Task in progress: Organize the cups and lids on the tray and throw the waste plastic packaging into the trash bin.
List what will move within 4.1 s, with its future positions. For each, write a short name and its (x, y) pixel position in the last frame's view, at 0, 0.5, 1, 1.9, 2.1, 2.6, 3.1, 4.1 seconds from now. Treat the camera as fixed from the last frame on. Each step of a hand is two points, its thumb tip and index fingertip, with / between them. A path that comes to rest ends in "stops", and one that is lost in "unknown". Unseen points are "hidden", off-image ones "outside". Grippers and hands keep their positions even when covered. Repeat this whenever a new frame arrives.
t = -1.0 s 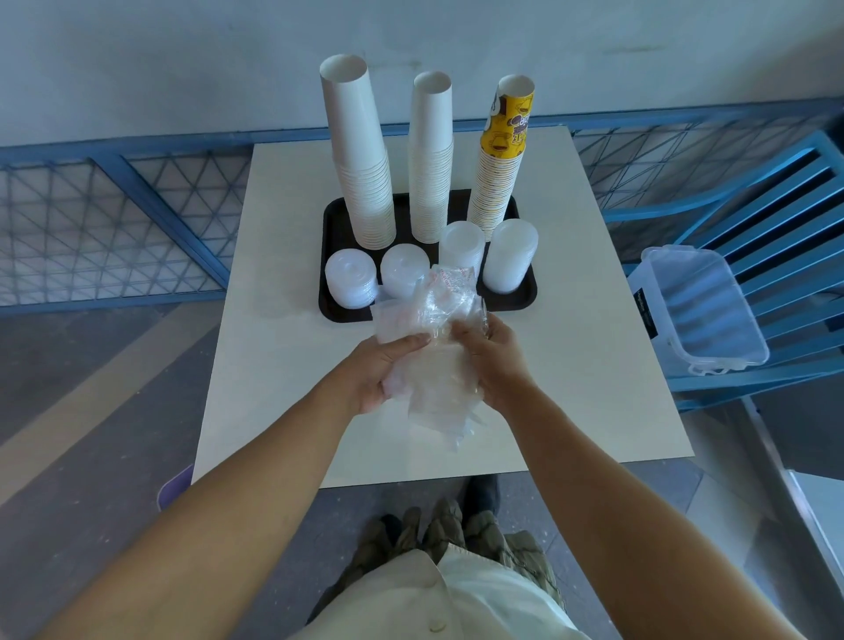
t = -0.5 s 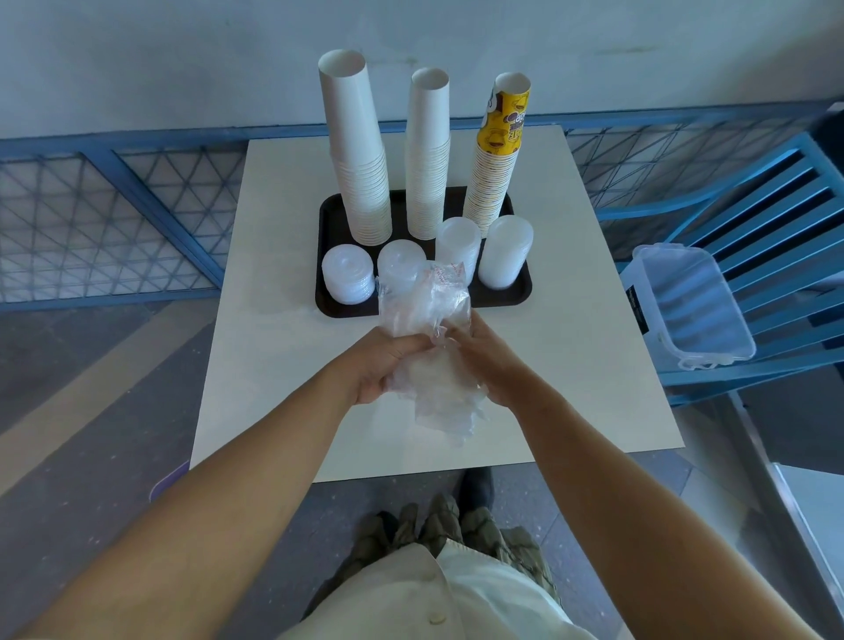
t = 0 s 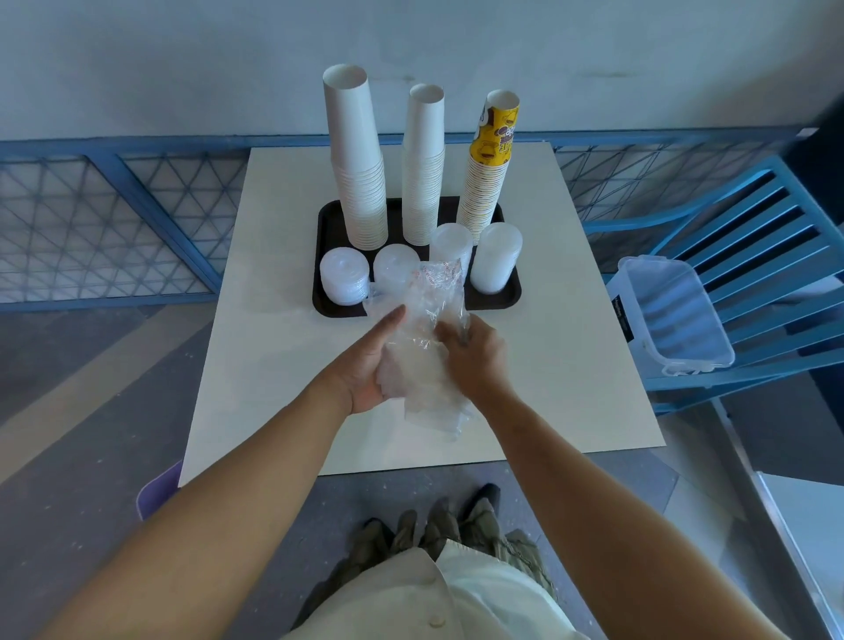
bunch of clear plastic packaging: (425, 343) (461, 345) (461, 357) (87, 510) (42, 524) (32, 478) outside (164, 499)
left hand: (417, 314)/(439, 331) (458, 319)/(464, 339) (464, 364)/(461, 373) (63, 504)/(75, 496) (14, 511)/(25, 515) (8, 493)/(19, 490) outside (143, 509)/(158, 510)
right hand: (441, 328)/(450, 342) (477, 329)/(474, 348) (474, 349)/(473, 357) (108, 486)/(103, 498) (59, 516)/(66, 519) (32, 463)/(64, 469) (34, 462)/(33, 477) (180, 481)/(187, 481)

